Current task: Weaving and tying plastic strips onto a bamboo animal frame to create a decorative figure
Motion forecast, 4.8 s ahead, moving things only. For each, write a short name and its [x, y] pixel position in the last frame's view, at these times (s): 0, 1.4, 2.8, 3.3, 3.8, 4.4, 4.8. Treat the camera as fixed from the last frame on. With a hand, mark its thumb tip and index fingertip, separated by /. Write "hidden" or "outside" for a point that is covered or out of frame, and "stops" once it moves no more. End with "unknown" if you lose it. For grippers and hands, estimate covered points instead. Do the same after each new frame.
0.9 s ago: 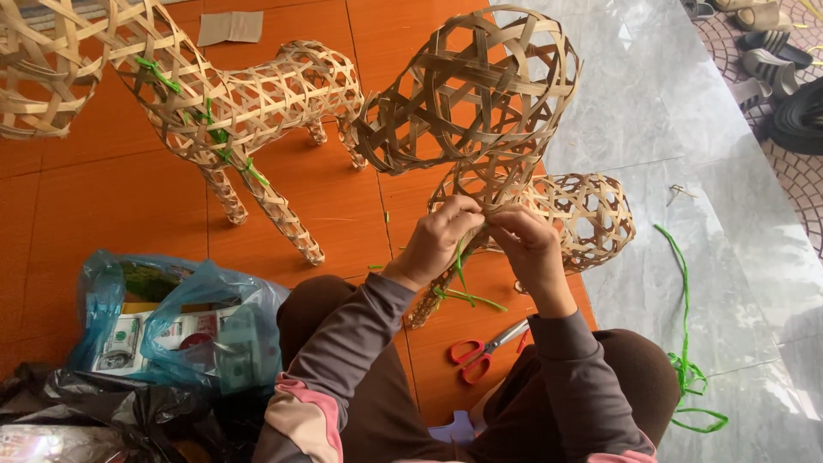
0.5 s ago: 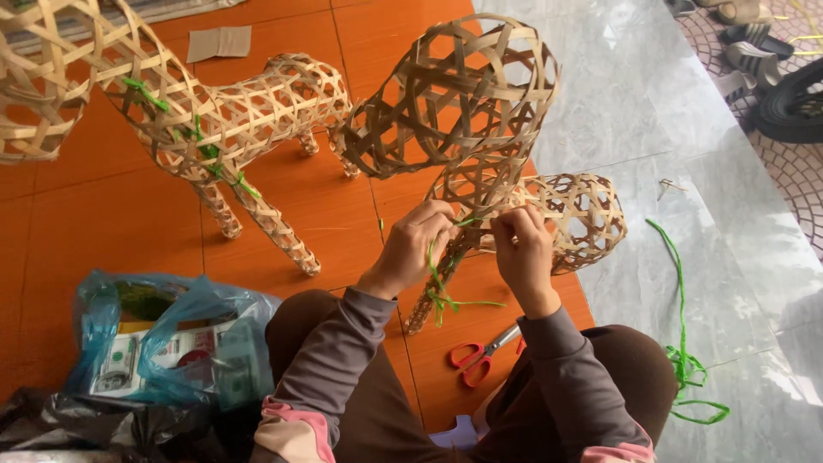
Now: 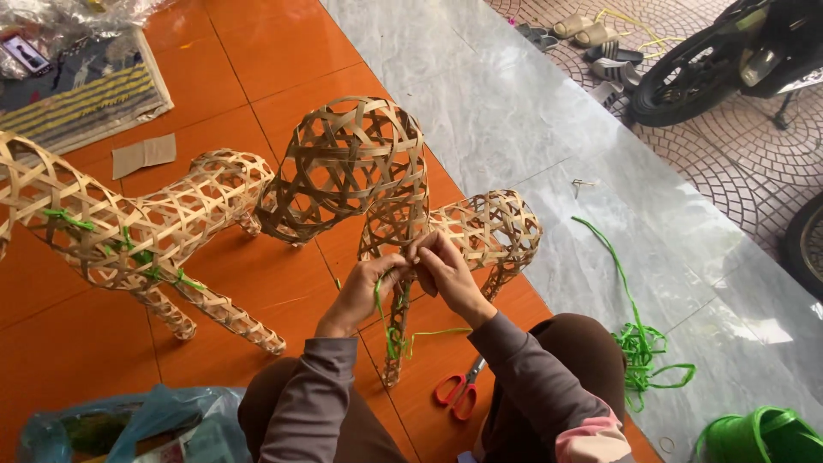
red-handled scissors: [464, 383] [464, 383] [464, 383] [464, 383] [464, 383] [475, 371] [460, 360]
short green plastic strip: [390, 322] [451, 294] [476, 319] [461, 333] [402, 340] [414, 331] [416, 341]
woven bamboo animal frame: [399, 219] [401, 220] [397, 219] [393, 214] [386, 208] stops
left hand: [407, 264]/[416, 270] [409, 264]/[413, 263] [392, 265]/[394, 261] [399, 266]/[397, 272] [382, 255]/[381, 258] stops
right hand: [421, 252]/[420, 258] [417, 255]/[402, 231] [399, 262]/[395, 263] [402, 275]/[408, 285] [424, 374]/[416, 364] [453, 383]/[470, 382] [455, 353]/[455, 360]

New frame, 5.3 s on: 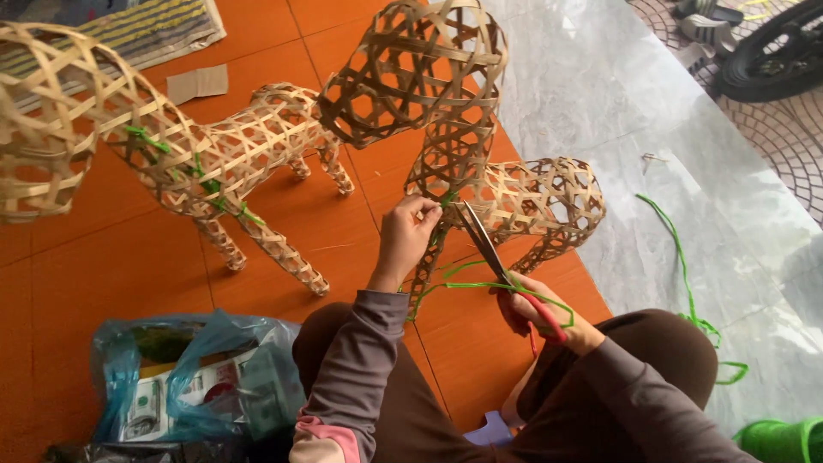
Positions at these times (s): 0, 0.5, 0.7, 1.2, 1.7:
red-handled scissors: [505, 279] [461, 225] [467, 228] [495, 335] [499, 341]
short green plastic strip: [463, 283] [440, 248] [437, 247] [457, 328] [457, 328]
left hand: [440, 210]/[440, 210] [443, 210]/[443, 213] [446, 209]/[445, 211] [456, 230]/[452, 225] [450, 221]/[445, 220]
right hand: [510, 296]/[491, 297] [483, 224]/[465, 245] [482, 233]/[462, 244] [479, 337]/[488, 344] [696, 311]/[696, 306]

